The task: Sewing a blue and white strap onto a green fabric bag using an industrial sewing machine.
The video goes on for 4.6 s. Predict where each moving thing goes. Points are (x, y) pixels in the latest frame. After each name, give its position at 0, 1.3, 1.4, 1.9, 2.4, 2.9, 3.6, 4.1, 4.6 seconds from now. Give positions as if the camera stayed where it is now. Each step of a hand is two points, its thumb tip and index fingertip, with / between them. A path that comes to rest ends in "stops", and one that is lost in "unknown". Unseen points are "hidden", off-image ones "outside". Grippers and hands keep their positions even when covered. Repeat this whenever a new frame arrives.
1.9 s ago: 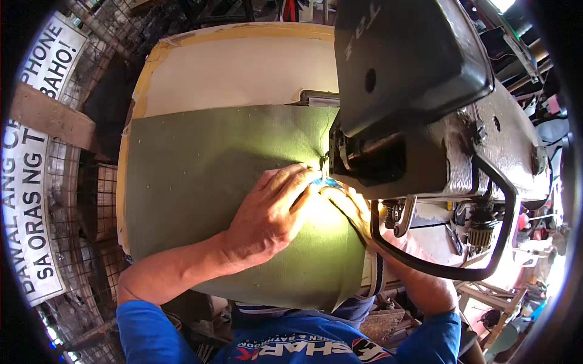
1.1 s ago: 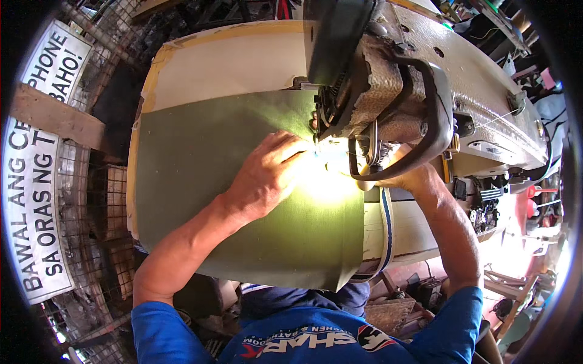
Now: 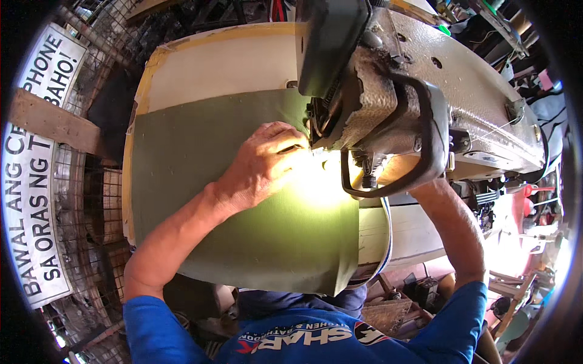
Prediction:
green fabric bag panel: (244, 188) (242, 187) (241, 187) (243, 184) (246, 195) (252, 217) (306, 221) (326, 218) (326, 214)
blue and white strap: (387, 218) (378, 223) (379, 223) (377, 229) (377, 230) (371, 247) (396, 170) (416, 161) (413, 153)
sewing machine handwheel: (544, 153) (544, 148) (546, 153) (547, 155) (542, 157) (542, 165) stops
left hand: (302, 177)/(307, 162) (302, 167)/(305, 154) (302, 168)/(305, 155) (302, 168)/(306, 154) (304, 154)/(305, 148) (303, 148)/(303, 144) (287, 173)/(296, 155) (288, 169)/(293, 153) (288, 162)/(298, 153)
right hand: (344, 188)/(345, 154) (541, 142)/(544, 128) (538, 167)/(545, 158) (535, 156)/(543, 144) (525, 182)/(526, 174) (344, 281)/(338, 272) (401, 185)/(417, 178) (342, 186)/(337, 165) (332, 185)/(324, 166)

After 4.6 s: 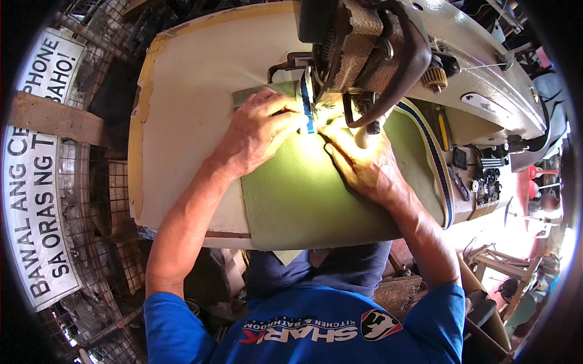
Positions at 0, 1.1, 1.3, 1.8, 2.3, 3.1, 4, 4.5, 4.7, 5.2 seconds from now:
green fabric bag panel: (332, 177) (332, 177) (330, 176) (329, 170) (328, 173) (337, 165) (330, 162) (336, 171) (337, 169) (343, 166)
blue and white strap: (414, 114) (413, 114) (413, 112) (422, 126) (419, 124) (417, 120) (424, 136) (425, 131) (422, 125) (418, 124)
left hand: (292, 127)/(302, 118) (293, 139)/(309, 128) (272, 119)/(296, 112) (299, 149)/(312, 130) (302, 156)/(308, 140) (297, 142)/(310, 122) (300, 140)/(312, 113) (299, 139)/(314, 112) (300, 137)/(314, 110) (309, 133)/(301, 76)
right hand: (337, 149)/(328, 130) (336, 149)/(326, 131) (335, 148)/(323, 127) (342, 153)/(324, 135) (341, 154)/(325, 133) (553, 121)/(553, 104) (535, 146)/(540, 134) (540, 118)/(543, 103) (534, 148)/(537, 144) (432, 225)/(428, 214)

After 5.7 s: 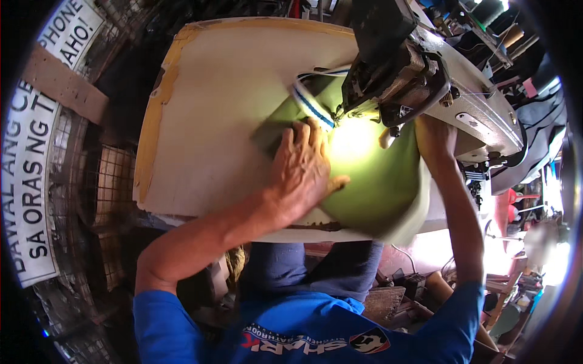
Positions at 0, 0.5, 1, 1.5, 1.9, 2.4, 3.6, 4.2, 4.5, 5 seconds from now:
green fabric bag panel: (355, 159) (346, 138) (345, 134) (345, 131) (343, 131) (343, 128) (341, 130) (342, 133) (347, 132) (315, 106)
blue and white strap: (305, 98) (299, 68) (297, 65) (297, 64) (296, 68) (298, 65) (294, 67) (295, 67) (298, 64) (256, 157)
left hand: (339, 169)/(324, 127) (319, 144)/(326, 118) (319, 143)/(330, 110) (324, 152)/(331, 132) (325, 169)/(329, 134) (322, 161)/(329, 127) (325, 156)/(331, 119) (324, 155)/(327, 121) (325, 142)/(333, 114) (287, 110)/(282, 78)
right hand: (423, 123)/(421, 100) (408, 125)/(409, 110) (354, 156)/(342, 137) (353, 156)/(340, 137) (355, 163)/(340, 140) (403, 185)/(403, 161) (529, 147)/(528, 140) (523, 146)/(526, 131) (516, 161)/(521, 155) (395, 136)/(390, 118)

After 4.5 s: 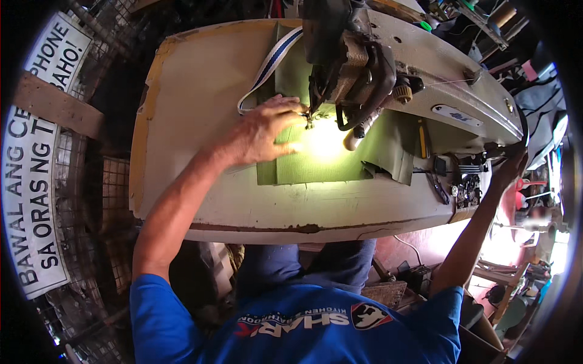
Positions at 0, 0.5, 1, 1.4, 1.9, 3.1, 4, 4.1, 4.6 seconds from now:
green fabric bag panel: (323, 132) (291, 108) (260, 108) (259, 99) (258, 103) (263, 98) (263, 94) stops
blue and white strap: (268, 68) (238, 163) (221, 188) (225, 184) (228, 191) (236, 195) (235, 187) (235, 187) (234, 182)
left hand: (301, 144)/(308, 114) (265, 114)/(257, 83) (288, 160)/(295, 134) (287, 151)/(301, 138) (295, 156)/(305, 139) (294, 159)/(304, 140) (290, 148)/(301, 133) (290, 148)/(301, 133) (290, 142)/(301, 115)
right hand: (517, 151)/(523, 143) (378, 131)/(371, 112) (336, 156)/(330, 140) (332, 153)/(327, 143) (335, 153)/(332, 145) (331, 156)/(330, 153) (330, 158)/(332, 151) (331, 156)/(333, 150) (372, 147)/(379, 127)

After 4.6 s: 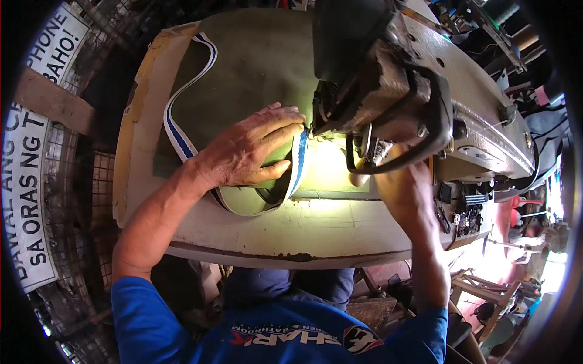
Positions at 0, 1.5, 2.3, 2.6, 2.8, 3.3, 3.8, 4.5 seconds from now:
green fabric bag panel: (255, 100) (237, 173) (238, 178) stops
blue and white strap: (221, 202) (295, 229) (331, 247) (335, 243) (335, 243) (335, 243) (339, 234) (329, 242)
left hand: (287, 159)/(301, 130) (250, 193)/(233, 142) (296, 185)/(303, 160) (297, 186)/(303, 156) (297, 187)/(304, 160) (299, 191)/(305, 155) (298, 188)/(305, 152) (297, 183)/(305, 147)
right hand: (377, 171)/(386, 150) (474, 198)/(489, 183) (467, 197)/(479, 179) (531, 156)/(534, 145) (523, 135)/(523, 126) (520, 121)/(520, 129) (532, 157)/(538, 144) (322, 192)/(322, 162)

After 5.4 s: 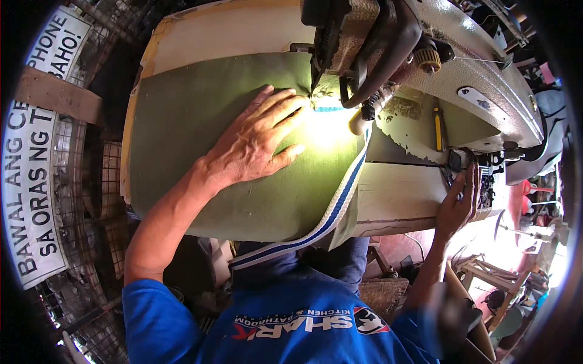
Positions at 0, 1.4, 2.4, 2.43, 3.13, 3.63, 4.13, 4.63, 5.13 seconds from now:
green fabric bag panel: (241, 150) (242, 140) (245, 142) (245, 142) (238, 146) (244, 146) (249, 115) hidden hidden
blue and white strap: (339, 205) (341, 195) (342, 198) (342, 199) (344, 202) (342, 200) (323, 187) hidden hidden
sewing machine handwheel: (541, 141) (541, 141) (541, 141) (541, 141) (542, 145) (537, 138) (539, 129) (541, 130) (541, 137)
left hand: (301, 146)/(308, 113) (298, 146)/(306, 114) (299, 136)/(308, 115) (298, 136)/(308, 115) (301, 143)/(313, 117) (298, 115)/(309, 85) (299, 68)/(309, 50) unknown
right hand: (462, 177)/(473, 164) (341, 139)/(342, 132) (470, 175)/(483, 163) (469, 175)/(481, 163) (535, 156)/(548, 150) (540, 126)/(542, 108) (538, 101)/(536, 89) (538, 105)/(537, 95) (543, 116)/(540, 105)

